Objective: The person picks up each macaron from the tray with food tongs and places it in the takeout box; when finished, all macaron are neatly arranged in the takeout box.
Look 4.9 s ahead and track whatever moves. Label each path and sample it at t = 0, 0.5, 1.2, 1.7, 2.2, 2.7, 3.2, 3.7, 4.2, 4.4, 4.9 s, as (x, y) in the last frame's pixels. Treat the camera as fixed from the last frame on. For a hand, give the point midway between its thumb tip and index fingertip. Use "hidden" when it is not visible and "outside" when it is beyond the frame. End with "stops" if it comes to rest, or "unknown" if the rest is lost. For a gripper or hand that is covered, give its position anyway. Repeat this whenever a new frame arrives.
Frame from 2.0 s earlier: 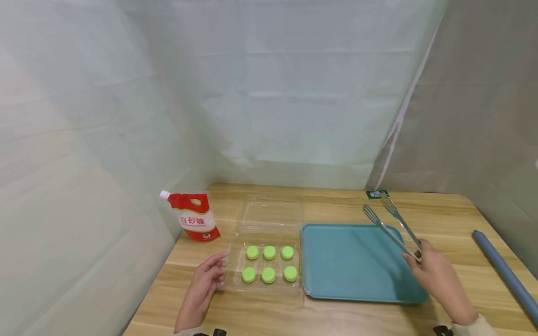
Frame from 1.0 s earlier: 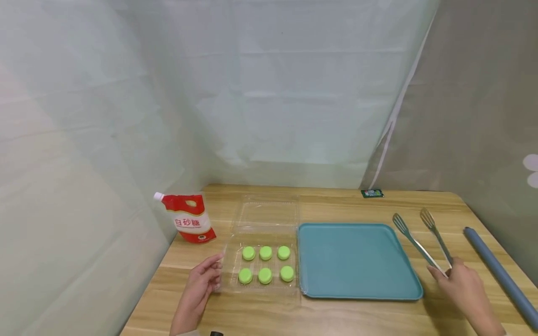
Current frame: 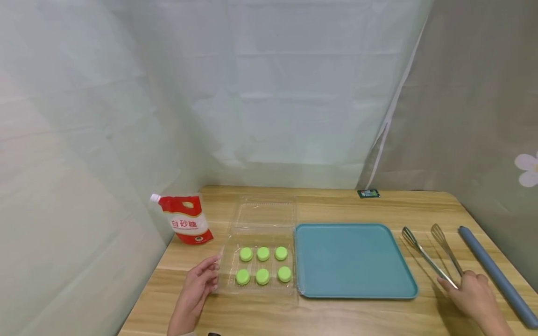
right hand: (443, 285) (443, 290) (440, 295) unknown

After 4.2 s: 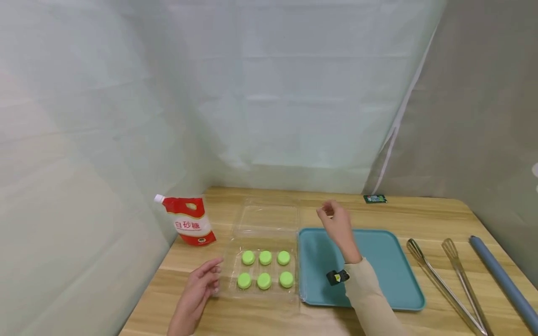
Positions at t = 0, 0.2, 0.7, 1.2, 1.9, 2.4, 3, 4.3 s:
right hand: (311, 208) (299, 214) (290, 223) (290, 228) (296, 218) (294, 219) (295, 221) (294, 253)

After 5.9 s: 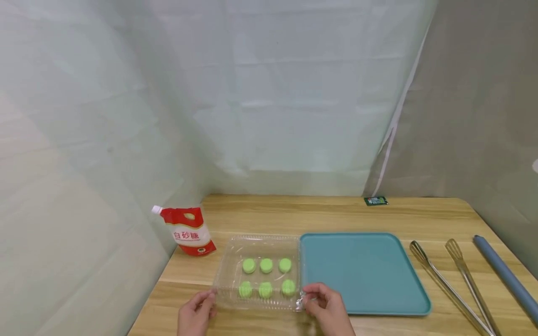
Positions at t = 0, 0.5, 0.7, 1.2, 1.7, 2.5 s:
right hand: (294, 298) (298, 296) (296, 300) (294, 309) (294, 309) (292, 303)

